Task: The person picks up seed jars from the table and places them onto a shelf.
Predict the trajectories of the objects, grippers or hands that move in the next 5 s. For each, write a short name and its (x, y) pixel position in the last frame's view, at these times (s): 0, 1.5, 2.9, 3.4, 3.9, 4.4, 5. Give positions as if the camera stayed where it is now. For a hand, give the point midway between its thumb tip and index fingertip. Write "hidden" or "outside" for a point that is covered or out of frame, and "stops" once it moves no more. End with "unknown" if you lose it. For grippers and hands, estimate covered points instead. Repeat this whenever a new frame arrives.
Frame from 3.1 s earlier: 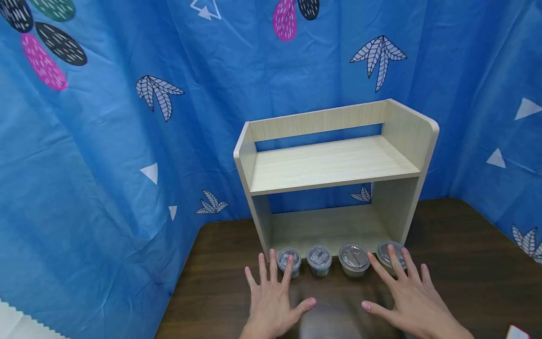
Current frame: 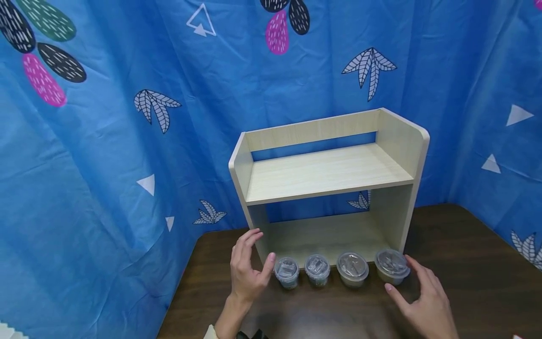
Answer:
left hand: (266, 245) (245, 224) (236, 206) (234, 200) (232, 193) (233, 188) (232, 181)

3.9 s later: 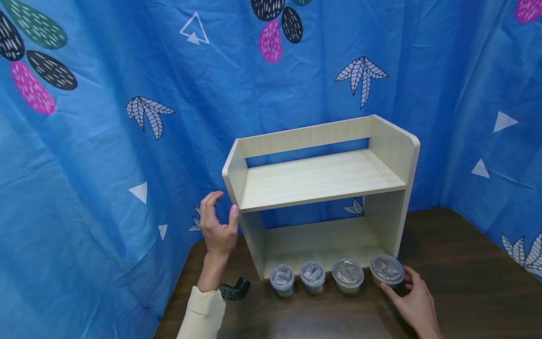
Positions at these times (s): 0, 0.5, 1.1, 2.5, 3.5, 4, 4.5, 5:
left hand: (226, 200) (227, 195) (225, 187) (222, 173) (227, 171) stops

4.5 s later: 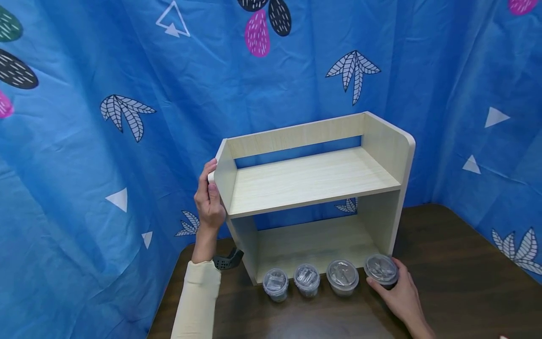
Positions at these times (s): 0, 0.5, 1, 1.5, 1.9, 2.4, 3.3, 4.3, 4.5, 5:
clear lidded plastic jar of yellow seeds: (381, 271) (383, 272) (385, 273) (387, 273) (387, 273) (387, 271) (387, 268) (381, 253) (380, 251) (380, 245)

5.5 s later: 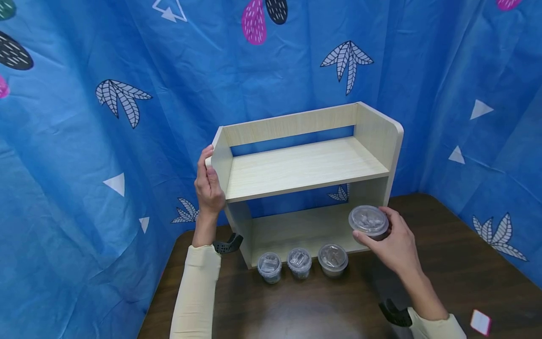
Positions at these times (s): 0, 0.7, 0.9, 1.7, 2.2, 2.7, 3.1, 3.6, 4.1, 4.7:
clear lidded plastic jar of yellow seeds: (368, 223) (372, 213) (374, 211) (373, 197) (369, 190) (369, 184) (367, 176) (367, 169) (364, 166) (359, 162)
right hand: (372, 221) (375, 210) (377, 207) (377, 193) (371, 186) (372, 178) (371, 170) (372, 162) (368, 159) (361, 155)

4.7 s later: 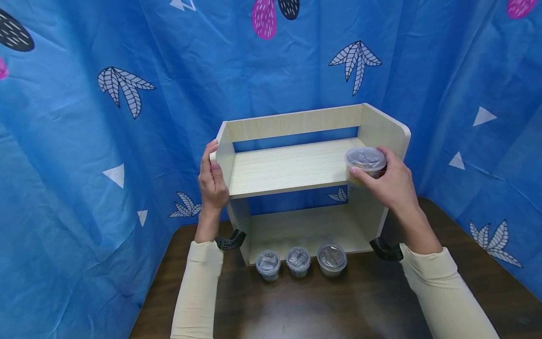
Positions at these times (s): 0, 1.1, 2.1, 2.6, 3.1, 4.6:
clear lidded plastic jar of yellow seeds: (366, 164) (361, 160) (358, 157) stops
right hand: (369, 156) (364, 152) (361, 150) (359, 149) (358, 147) (378, 155)

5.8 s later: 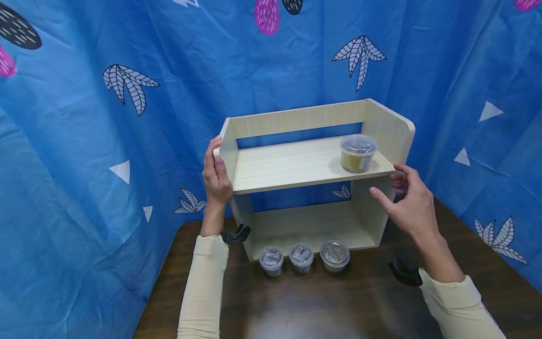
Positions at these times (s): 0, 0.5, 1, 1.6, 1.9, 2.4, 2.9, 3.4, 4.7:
right hand: (387, 177) (385, 182) (383, 185) (380, 191) (377, 193) (376, 197) (373, 202) (371, 207) (366, 217)

